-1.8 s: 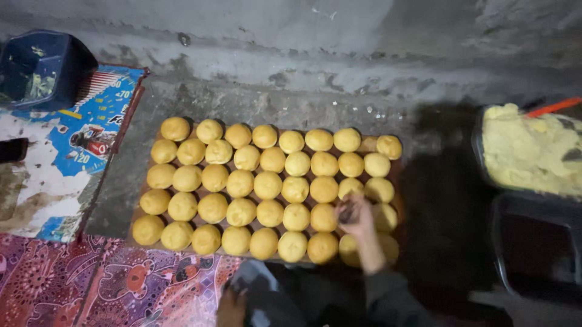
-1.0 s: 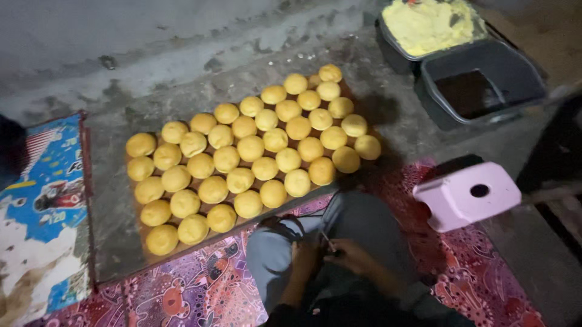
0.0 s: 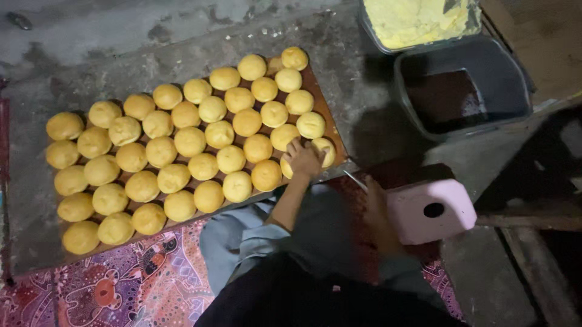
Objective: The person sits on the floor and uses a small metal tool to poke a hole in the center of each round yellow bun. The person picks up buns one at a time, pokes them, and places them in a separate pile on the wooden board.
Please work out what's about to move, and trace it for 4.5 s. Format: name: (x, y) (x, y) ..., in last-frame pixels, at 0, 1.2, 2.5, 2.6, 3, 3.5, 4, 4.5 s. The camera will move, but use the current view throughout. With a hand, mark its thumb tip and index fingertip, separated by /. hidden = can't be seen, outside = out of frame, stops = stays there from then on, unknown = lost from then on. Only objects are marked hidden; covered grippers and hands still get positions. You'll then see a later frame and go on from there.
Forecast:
small metal poking tool: (356, 181) (275, 244) (266, 265) (271, 264) (280, 256) (285, 244) hidden hidden
round yellow bun: (322, 152) (236, 239) (247, 255) (256, 257) (263, 252) (268, 252) (280, 238) (284, 230)
left hand: (324, 152)/(307, 142) (213, 238)/(218, 223) (245, 245)/(245, 239) (253, 246)/(251, 239) (257, 240)/(259, 234) (262, 236)/(264, 231) (268, 228)/(272, 225) (275, 222)/(276, 214)
right hand: (368, 180)/(362, 186) (276, 241)/(278, 240) (270, 255)/(276, 260) (265, 254)/(271, 258) (271, 250)/(276, 252) (273, 232)/(280, 240) (281, 221)/(286, 229) (287, 214)/(289, 218)

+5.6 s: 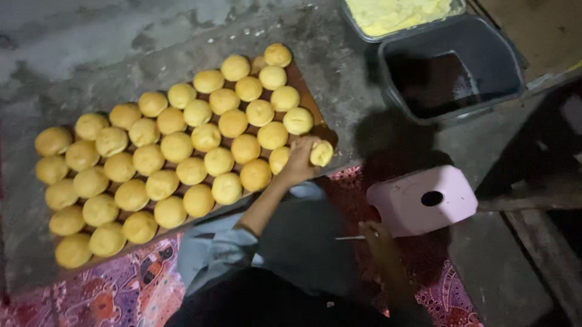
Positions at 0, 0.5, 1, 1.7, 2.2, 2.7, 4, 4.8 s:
small metal poking tool: (351, 238) (360, 222) (343, 205) (187, 277) (195, 298) (212, 287) (242, 248) (246, 254)
round yellow bun: (320, 153) (321, 147) (306, 148) stops
round yellow bun: (298, 121) (298, 121) (300, 119) (167, 269) (180, 292) (201, 277) (231, 257) (236, 254)
left hand: (317, 169)/(319, 142) (318, 157)/(324, 134) (306, 124)/(287, 109) (121, 290)/(131, 267) (154, 308)/(152, 293) (179, 287)/(182, 276) (206, 257)/(212, 252) (206, 257)/(210, 249)
right hand: (363, 224)/(363, 227) (370, 211)/(372, 220) (353, 205)/(351, 202) (194, 272)/(195, 269) (184, 292)/(193, 289) (200, 279)/(208, 279) (227, 242)/(234, 247) (234, 244)/(238, 244)

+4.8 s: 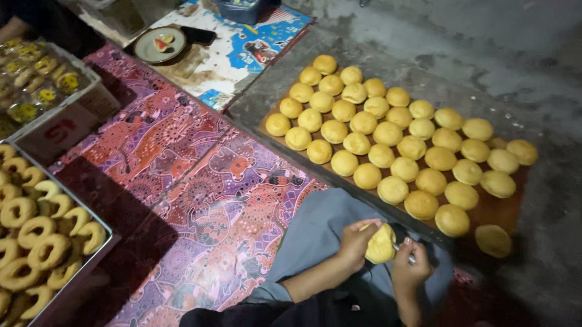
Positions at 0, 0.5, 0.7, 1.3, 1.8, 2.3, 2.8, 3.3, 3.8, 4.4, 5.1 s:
small metal poking tool: (404, 253) (402, 265) (431, 275) (550, 309) (507, 320) (506, 294) (522, 264) (458, 268) (442, 271) (458, 271) (561, 249)
round yellow bun: (380, 243) (378, 258) (398, 267) (498, 242) (513, 229) stops
round yellow bun: (497, 183) (497, 183) (497, 183) (497, 183) (497, 183) (517, 206) (449, 229) (428, 246) (412, 255) (430, 253) (534, 232)
left hand: (379, 223)/(382, 222) (393, 239)/(396, 240) (413, 250)/(416, 252) (498, 254)/(527, 239) (520, 226)/(537, 212) (532, 208)/(533, 188) (461, 203)/(468, 204) (448, 235)/(452, 229) (431, 243)/(435, 235) (446, 239)/(452, 233) (521, 243)/(555, 220)
right hand: (406, 239)/(405, 242) (402, 249)/(398, 258) (433, 262)/(430, 267) (572, 318)/(568, 317) (528, 325)/(523, 326) (529, 299)/(519, 298) (535, 268)/(535, 270) (469, 265)/(470, 271) (445, 255)/(444, 263) (458, 254)/(453, 256) (567, 238)/(563, 244)

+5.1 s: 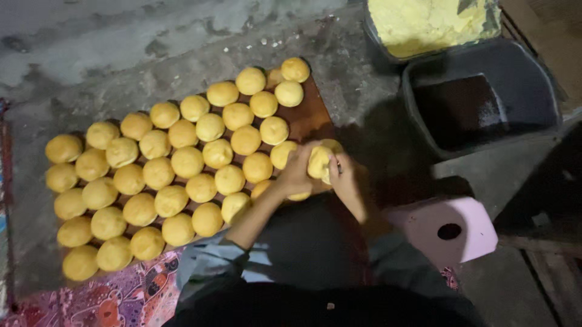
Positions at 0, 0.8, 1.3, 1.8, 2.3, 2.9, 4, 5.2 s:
small metal poking tool: (338, 168) (381, 182) (343, 174) (293, 240) (287, 255) (318, 216) (409, 181) (280, 237)
round yellow bun: (321, 163) (319, 129) stops
round yellow bun: (289, 94) (282, 82) (298, 141) (267, 216) (273, 248) (301, 216) (313, 109) (313, 109)
round yellow bun: (295, 70) (295, 70) (295, 70) (295, 70) (295, 70) (295, 70) (295, 65) (256, 219)
left hand: (320, 182)/(321, 145) (297, 89)/(289, 79) (288, 128)/(290, 120) (255, 211)/(253, 199) (261, 241)/(261, 229) (285, 206)/(289, 198) (290, 60)/(281, 55) (235, 208)/(240, 201)
right hand: (334, 158)/(337, 162) (393, 176)/(392, 186) (349, 172)/(350, 172) (298, 232)/(304, 234) (282, 238)/(288, 243) (305, 202)/(308, 206) (429, 175)/(421, 186) (285, 232)/(292, 235)

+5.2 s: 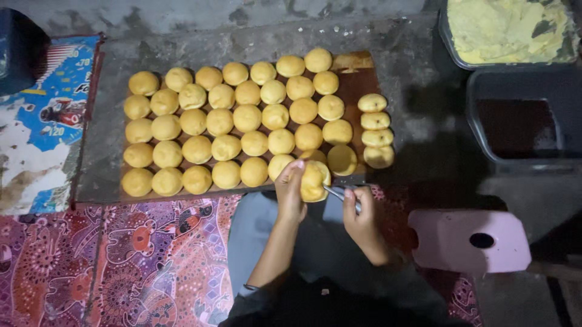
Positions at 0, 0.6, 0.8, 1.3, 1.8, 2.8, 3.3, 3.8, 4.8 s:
small metal poking tool: (340, 196) (339, 216) (350, 216) (373, 193) (411, 137) (425, 178) (410, 190) (384, 193) (404, 163)
round yellow bun: (312, 181) (315, 215) (328, 214) (351, 197) (372, 100) (378, 83) stops
round yellow bun: (342, 160) (342, 160) (342, 160) (342, 160) (342, 160) (342, 160) (354, 161) (341, 176) (351, 150)
left hand: (300, 164)/(304, 160) (315, 195)/(317, 190) (324, 196)/(328, 192) (345, 180)/(349, 177) (370, 119)/(380, 93) (365, 92)/(365, 81) (363, 158)/(346, 144) (332, 163)/(333, 159) (357, 148)/(356, 135)
right hand: (346, 193)/(351, 197) (331, 204)/(335, 213) (341, 203)/(342, 205) (364, 182)/(366, 188) (427, 133)/(423, 139) (443, 171)/(437, 181) (426, 186)/(422, 191) (392, 198)/(391, 196) (394, 165)/(406, 158)

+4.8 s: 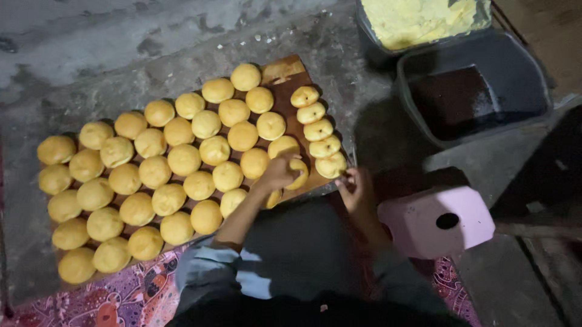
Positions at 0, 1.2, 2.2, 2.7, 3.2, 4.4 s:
small metal poking tool: (346, 180) (339, 105) (343, 83) (349, 188) (323, 211) (305, 254)
round yellow bun: (295, 174) (290, 165) (290, 165) (292, 172) (284, 199) (276, 263)
left hand: (299, 173)/(296, 158) (300, 109)/(315, 80) (300, 109)/(303, 81) (298, 175)/(279, 167) (267, 193)/(272, 184) (275, 249)/(273, 234)
right hand: (338, 184)/(347, 174) (306, 145)/(331, 111) (315, 114)/(334, 95) (359, 192)/(356, 192) (330, 217)/(328, 213) (294, 242)/(299, 248)

